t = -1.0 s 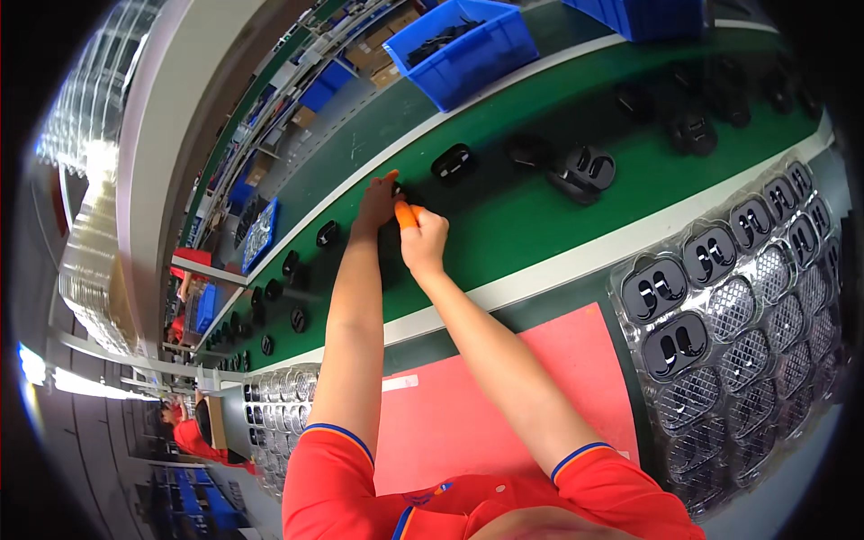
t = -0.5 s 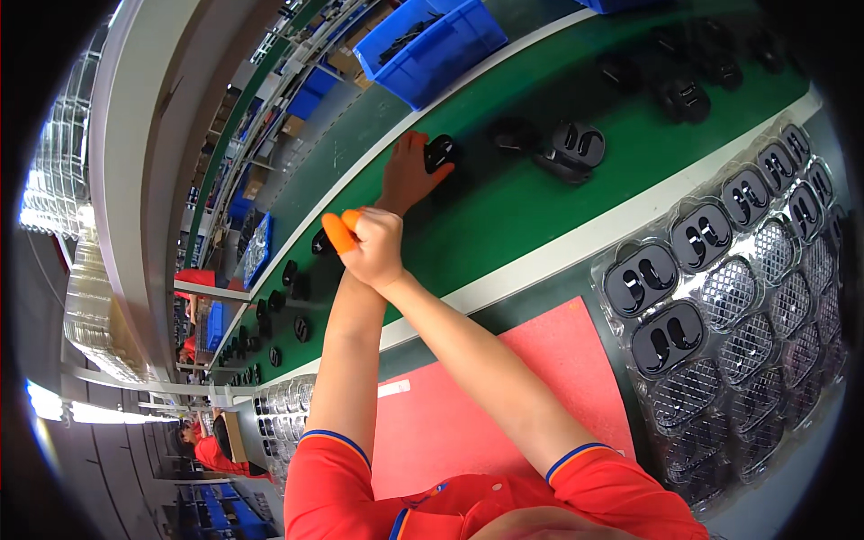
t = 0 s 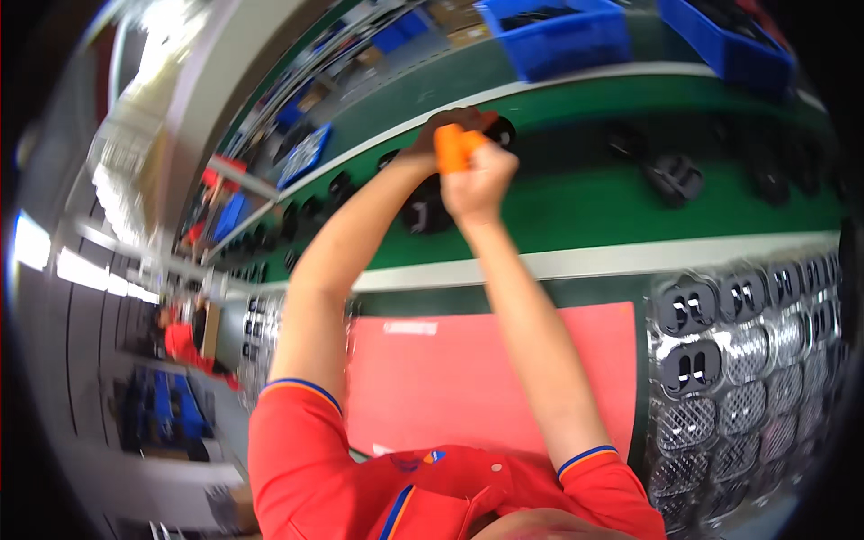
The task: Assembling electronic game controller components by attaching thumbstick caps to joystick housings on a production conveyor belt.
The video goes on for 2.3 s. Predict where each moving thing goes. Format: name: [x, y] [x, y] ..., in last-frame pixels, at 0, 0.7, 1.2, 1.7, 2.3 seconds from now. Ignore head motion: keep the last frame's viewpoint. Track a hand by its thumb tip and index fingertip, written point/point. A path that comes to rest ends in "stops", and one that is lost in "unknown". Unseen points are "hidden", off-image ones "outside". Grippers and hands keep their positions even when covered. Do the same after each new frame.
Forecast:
glossy black oval housing: [456, 194] [321, 295] stops
left hand: [502, 157]/[503, 122] [334, 298]/[312, 290] [312, 300]/[301, 300] [305, 301]/[304, 318] [330, 267]/[316, 264]
right hand: [462, 135]/[470, 149] [540, 125]/[534, 148] [523, 133]/[520, 151] [516, 136]/[517, 155] [491, 143]/[495, 158]

